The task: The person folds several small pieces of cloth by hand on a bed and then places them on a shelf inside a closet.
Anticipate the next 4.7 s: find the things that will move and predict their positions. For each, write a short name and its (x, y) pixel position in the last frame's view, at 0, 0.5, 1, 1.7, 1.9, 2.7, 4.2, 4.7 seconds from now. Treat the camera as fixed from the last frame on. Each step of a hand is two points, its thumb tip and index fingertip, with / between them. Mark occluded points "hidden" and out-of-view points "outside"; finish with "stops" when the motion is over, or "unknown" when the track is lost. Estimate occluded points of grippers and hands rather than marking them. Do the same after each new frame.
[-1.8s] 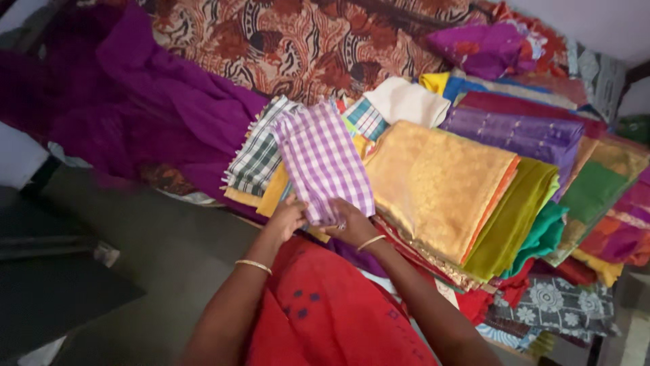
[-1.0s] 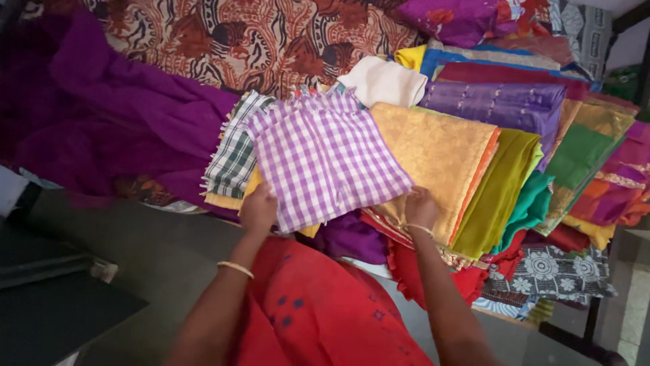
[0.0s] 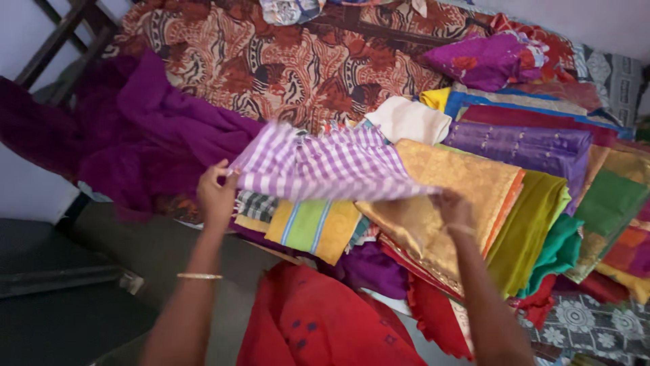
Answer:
purple and white checked cloth: (330, 168) (354, 91) (372, 147) (370, 145) (370, 138) (374, 133) (363, 133) (351, 159)
left hand: (236, 170)/(229, 172) (243, 113)/(241, 114) (317, 215)/(317, 215) (295, 146)/(290, 149) (305, 126)/(304, 127) (354, 151)/(353, 128) (220, 81)/(225, 84) (351, 161)/(352, 149)
right hand: (435, 192)/(435, 190) (516, 97)/(517, 96) (356, 188)/(357, 179) (348, 178)/(360, 169) (347, 162)/(354, 154) (401, 72)/(403, 61) (573, 79)/(569, 77) (372, 158)/(371, 169)

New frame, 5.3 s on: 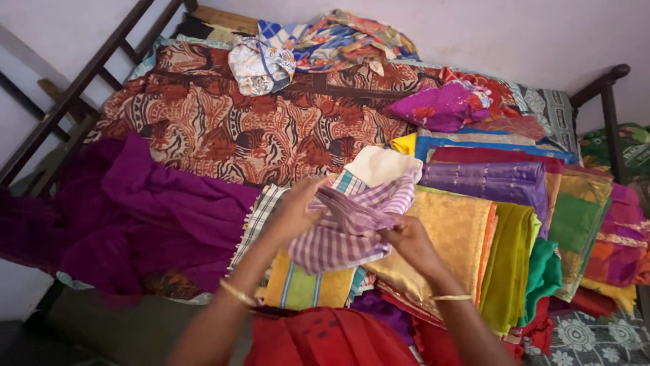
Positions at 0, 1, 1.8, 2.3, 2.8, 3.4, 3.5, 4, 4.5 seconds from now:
purple and white checked cloth: (350, 222) (405, 82) (397, 74) (363, 269) (364, 224) (353, 215) (352, 222) (345, 227) (337, 230)
left hand: (329, 211)/(333, 186) (331, 7)/outside unknown
right hand: (380, 231)/(372, 227) (570, 10)/(560, 4) (552, 39)/(540, 22) (453, 358)/(442, 350) (420, 227)/(415, 219) (403, 206)/(408, 199) (402, 212)/(414, 205) (389, 269)/(384, 268) (351, 252)/(352, 242)

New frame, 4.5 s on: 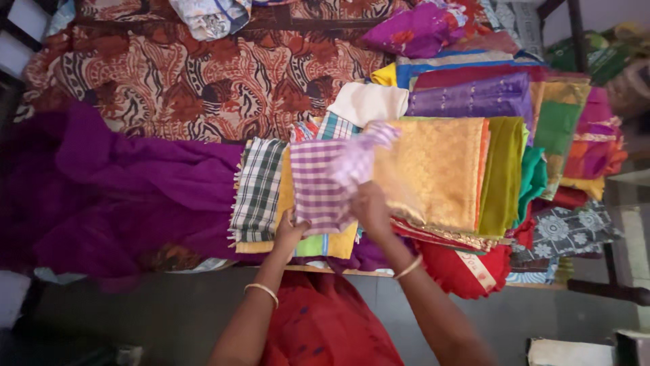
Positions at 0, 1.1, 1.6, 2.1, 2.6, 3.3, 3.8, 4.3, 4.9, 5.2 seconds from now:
purple and white checked cloth: (333, 181) (315, 213) outside outside outside hidden hidden hidden hidden hidden
left hand: (309, 223)/(298, 208) (304, 237)/(299, 224) outside outside outside unknown
right hand: (353, 200)/(352, 190) (355, 209)/(336, 212) outside/(174, 360) outside outside unknown

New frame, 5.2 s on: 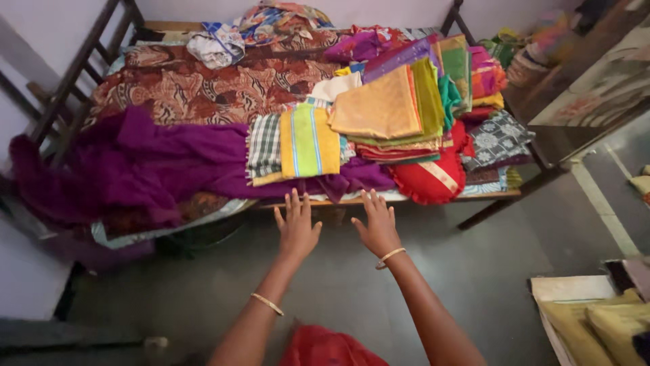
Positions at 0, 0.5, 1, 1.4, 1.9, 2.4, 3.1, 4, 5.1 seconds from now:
green, yellow and red striped towel: (308, 141) (308, 141) (300, 129) (295, 97) (308, 71) (295, 107) (299, 111) (294, 104) (292, 76)
left hand: (320, 223)/(303, 192) (286, 153)/(272, 145) (280, 130)/(276, 135) (280, 32)/(281, 33) (260, 63)/(262, 69) (273, 96)/(266, 91) (274, 48)/(272, 50) (296, 37)/(300, 38) outside
right hand: (353, 220)/(363, 191) (317, 133)/(321, 125) (303, 107)/(304, 106) (294, 59)/(300, 53) (344, 24)/(334, 35) (319, 83)/(318, 72) (335, 81)/(331, 82) (301, 26)/(300, 26) outside

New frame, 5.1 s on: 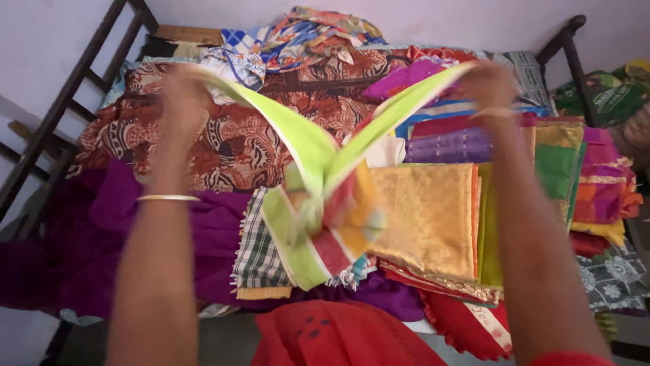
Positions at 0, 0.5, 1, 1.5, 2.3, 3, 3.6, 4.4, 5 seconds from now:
green, yellow and red striped towel: (327, 198) (319, 166) (313, 146) (320, 193) (312, 185) (318, 194) (328, 187) (361, 209) (343, 143)
left hand: (215, 98)/(212, 95) (277, 176)/(276, 170) (54, 187)/(52, 188) (295, 236)/(296, 229) (312, 241)/(320, 247) (299, 175)/(299, 176) (204, 167)/(207, 164) (276, 189)/(268, 183) (176, 51)/(172, 46)
right hand: (457, 98)/(452, 100) (383, 178)/(381, 177) (517, 108)/(520, 106) (391, 213)/(392, 217) (320, 258)/(322, 242) (363, 258)/(363, 248) (450, 212)/(453, 206) (495, 246)/(492, 233) (540, 127)/(538, 127)

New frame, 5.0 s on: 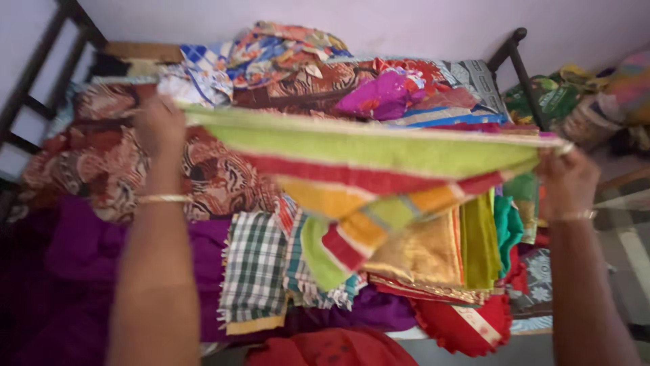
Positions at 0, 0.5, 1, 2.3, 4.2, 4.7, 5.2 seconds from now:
green, yellow and red striped towel: (361, 183) (334, 69) (309, 106) (330, 286) (361, 215) (379, 248) (345, 261)
right hand: (550, 149)/(547, 149) outside (510, 47)/(510, 45) (439, 283)/(438, 276) (502, 103)/(501, 85) (528, 297)/(509, 267) (421, 285)/(421, 283)

